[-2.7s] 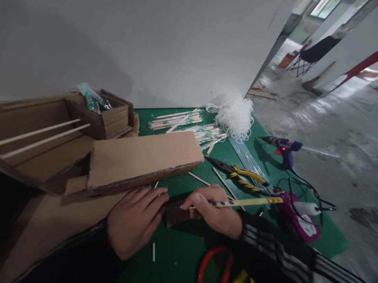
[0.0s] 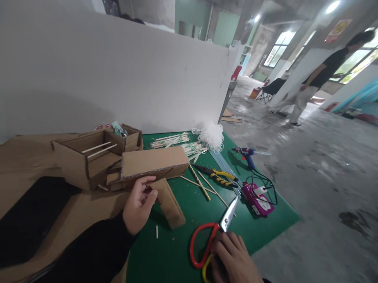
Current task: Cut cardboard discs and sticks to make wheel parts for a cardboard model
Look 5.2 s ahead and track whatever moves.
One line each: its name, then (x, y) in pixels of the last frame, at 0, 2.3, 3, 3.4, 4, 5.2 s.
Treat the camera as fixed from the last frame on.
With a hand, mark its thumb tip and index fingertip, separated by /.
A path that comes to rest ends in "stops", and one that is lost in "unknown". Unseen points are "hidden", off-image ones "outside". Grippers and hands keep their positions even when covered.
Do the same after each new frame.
red and yellow scissors: (217, 230) (216, 250) (222, 267) (222, 273) (223, 272) (219, 271)
cardboard strip: (168, 202) (162, 215) (166, 242) (167, 247) (169, 248) (169, 251)
left hand: (157, 189)/(154, 180) (175, 211)/(174, 203) (189, 229)/(181, 238) (191, 229)/(183, 242) (190, 229)/(184, 244) (195, 238)/(186, 251)
right hand: (215, 256)/(211, 254) outside/(209, 247) outside/(218, 270) outside/(222, 280) outside outside/(218, 279)

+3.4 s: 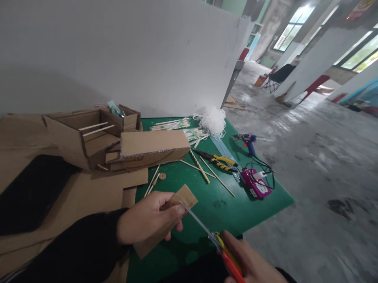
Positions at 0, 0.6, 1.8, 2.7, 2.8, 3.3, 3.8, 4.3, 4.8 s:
red and yellow scissors: (217, 244) (218, 244) (215, 242) (209, 230) (209, 230) (207, 227) stops
cardboard strip: (166, 221) (169, 222) (168, 225) (162, 217) (162, 217) (163, 219) (162, 220) (157, 226) (155, 219)
left hand: (190, 205)/(181, 217) (189, 206)/(182, 219) (193, 213)/(184, 225) (186, 202)/(178, 214) (186, 202)/(178, 214) (188, 204)/(179, 216) (188, 203)/(180, 216) (187, 205)/(181, 218) (179, 197)/(175, 212)
right hand: (219, 282)/(216, 251) (220, 281)/(221, 258) (205, 265)/(214, 249) (201, 240)/(216, 241) (201, 240)/(216, 241) (197, 241)/(210, 237) (193, 237)/(213, 237) (196, 239)/(215, 238) (198, 237)/(217, 237)

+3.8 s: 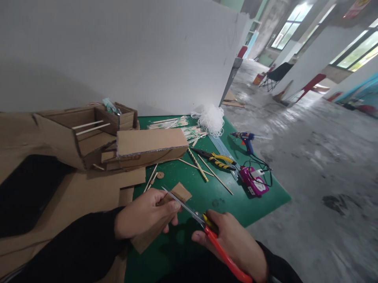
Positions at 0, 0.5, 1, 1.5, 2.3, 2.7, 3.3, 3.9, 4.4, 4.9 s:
red and yellow scissors: (204, 225) (206, 227) (206, 224) (220, 195) (223, 194) (225, 192) (230, 197) (226, 196) (214, 190) (199, 181)
cardboard strip: (159, 220) (155, 226) (153, 218) (150, 187) (173, 198) stops
small cardboard square: hidden hidden (181, 178) (181, 178) (182, 178) (182, 176) (179, 181) (177, 187) (175, 162) (177, 158)
left hand: (186, 202)/(178, 216) (185, 204)/(179, 218) (177, 196)/(173, 211) (163, 172)/(158, 169) (184, 184)/(185, 172) (185, 187)/(189, 174) (192, 192)/(184, 187) (187, 187)/(180, 187) (182, 165)/(179, 158) unknown
right hand: (191, 236)/(211, 236) (195, 238)/(213, 236) (196, 236)/(215, 236) (208, 196)/(220, 203) (212, 191)/(217, 195) (213, 189)/(218, 195) (217, 192)/(220, 197) (215, 193)/(216, 196) (207, 199)/(200, 184) (197, 194)/(183, 172)

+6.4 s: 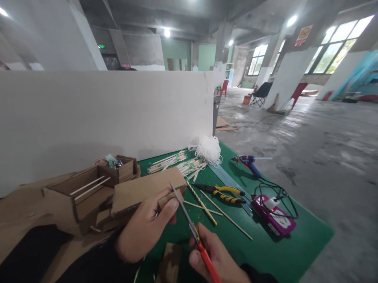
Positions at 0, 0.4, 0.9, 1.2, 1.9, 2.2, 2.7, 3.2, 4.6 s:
small cardboard square: (169, 199) (169, 200) (172, 204) (175, 207) (176, 207) (177, 208) (179, 211) (175, 209) hidden
left hand: (178, 197)/(174, 216) (177, 197)/(176, 224) (175, 196)/(175, 230) (179, 199)/(174, 236) (177, 198)/(175, 233) (178, 200)/(172, 237) (183, 203)/(174, 240) (179, 198)/(179, 222) (202, 242)/(199, 231)
right hand: (190, 259)/(194, 250) (190, 261)/(196, 252) (193, 264)/(185, 245) (190, 261)/(188, 245) (189, 259)/(196, 255) (191, 261)/(193, 253) (190, 258)/(195, 255) (188, 255)/(197, 256) unknown

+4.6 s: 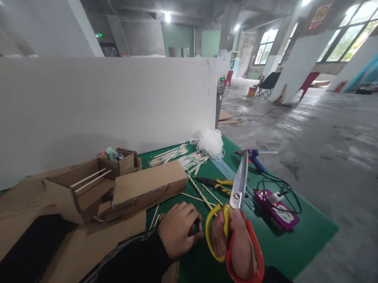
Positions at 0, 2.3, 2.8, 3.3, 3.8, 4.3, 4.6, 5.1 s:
red and yellow scissors: hidden (227, 221) (227, 221) (228, 220) (229, 220) (223, 220) (214, 226) (202, 232)
small cardboard square: hidden (187, 228) (187, 228) (187, 228) (186, 228) (184, 197) (182, 193) (177, 195)

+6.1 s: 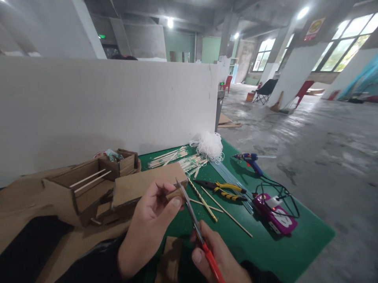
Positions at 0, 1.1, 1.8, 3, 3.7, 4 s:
small cardboard square: (175, 197) (176, 197) (175, 197) (178, 201) (181, 208) (180, 208)
left hand: (182, 197)/(173, 194) (182, 196)/(173, 195) (183, 197)/(173, 194) (184, 200)/(176, 198) (188, 204)/(179, 205) (185, 203)/(179, 202)
right hand: (191, 254)/(193, 245) (192, 259)/(189, 235) (193, 261)/(194, 250) (195, 257)/(199, 251) (194, 253)/(199, 251) (192, 253)/(202, 253)

